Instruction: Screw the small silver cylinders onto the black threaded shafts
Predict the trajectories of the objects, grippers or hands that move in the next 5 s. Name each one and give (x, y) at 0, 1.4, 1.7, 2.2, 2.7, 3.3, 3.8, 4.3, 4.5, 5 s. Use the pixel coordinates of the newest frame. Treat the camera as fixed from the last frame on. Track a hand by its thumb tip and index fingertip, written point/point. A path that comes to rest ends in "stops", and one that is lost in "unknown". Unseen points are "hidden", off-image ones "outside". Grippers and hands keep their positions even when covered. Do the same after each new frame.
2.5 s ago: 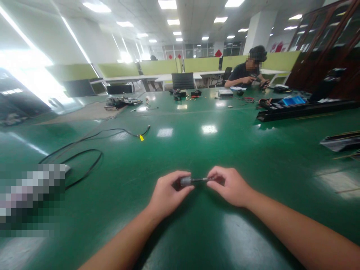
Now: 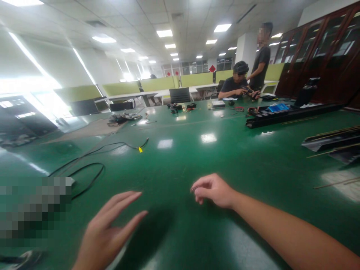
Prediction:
black threaded shaft with silver cylinder: (25, 259) hidden hidden hidden (114, 198) (186, 182) (188, 188) (188, 189) (189, 189) (191, 190)
right hand: (193, 193)/(191, 193) (197, 178)/(190, 196) (196, 181)/(190, 197) (194, 186)/(190, 198) (193, 192)/(191, 191) (206, 188)/(195, 174) (201, 193)/(194, 184) (199, 194)/(193, 189) (199, 194)/(193, 190) (200, 194)/(197, 193)

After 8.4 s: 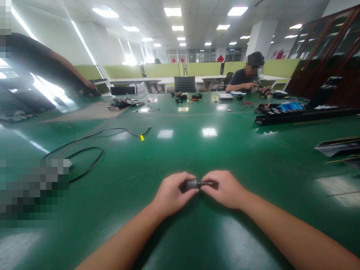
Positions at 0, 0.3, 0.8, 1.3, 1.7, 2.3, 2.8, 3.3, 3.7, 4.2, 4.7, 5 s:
left hand: (196, 190)/(195, 182) (196, 189)/(196, 182) (195, 189)/(195, 181) (194, 188)/(194, 180) (194, 188)/(194, 180) (193, 187)/(193, 179) (192, 187)/(192, 178) stops
right hand: (204, 188)/(202, 186) (204, 189)/(202, 187) (204, 187)/(203, 186) (204, 186)/(202, 185) (204, 186)/(203, 185) (205, 185)/(203, 184) (206, 184)/(204, 184) stops

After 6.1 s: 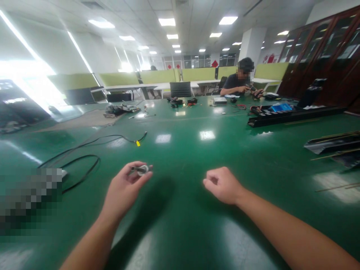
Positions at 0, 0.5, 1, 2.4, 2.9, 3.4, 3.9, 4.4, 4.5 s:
black threaded shaft with silver cylinder: (141, 170) (103, 196) (13, 257) (13, 257) (111, 219) (162, 199) (193, 187) stops
right hand: (205, 181)/(215, 189) (200, 188)/(208, 195) (197, 207)/(190, 203) (197, 217)/(191, 204) (197, 222)/(190, 206) (196, 210)/(192, 199) (212, 187)/(197, 175) (211, 188)/(198, 182) (211, 187)/(198, 182)

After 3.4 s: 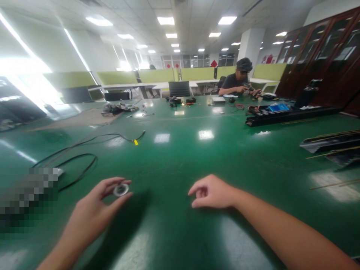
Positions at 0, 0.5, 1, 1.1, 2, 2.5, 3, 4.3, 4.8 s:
black threaded shaft with silver cylinder: (158, 197) (190, 185) stops
right hand: (192, 208)/(189, 197) (209, 186)/(194, 174) (208, 186)/(195, 180) (208, 186)/(194, 180) (197, 192)/(191, 188) (196, 189)/(192, 188) (196, 189)/(193, 188) (197, 191)/(195, 191) (196, 191)/(195, 190)

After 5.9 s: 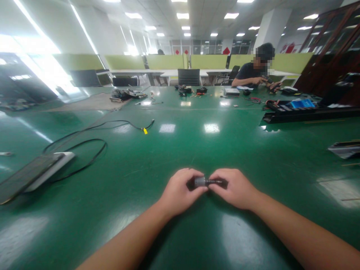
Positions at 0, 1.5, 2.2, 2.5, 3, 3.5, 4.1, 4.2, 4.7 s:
left hand: (205, 188)/(203, 179) (204, 183)/(203, 176) (204, 183)/(202, 176) (203, 182)/(202, 175) (202, 181)/(201, 174) stops
right hand: (212, 187)/(209, 184) (213, 184)/(210, 183) (214, 183)/(211, 183) (214, 183)/(212, 182) (214, 182)/(212, 181) stops

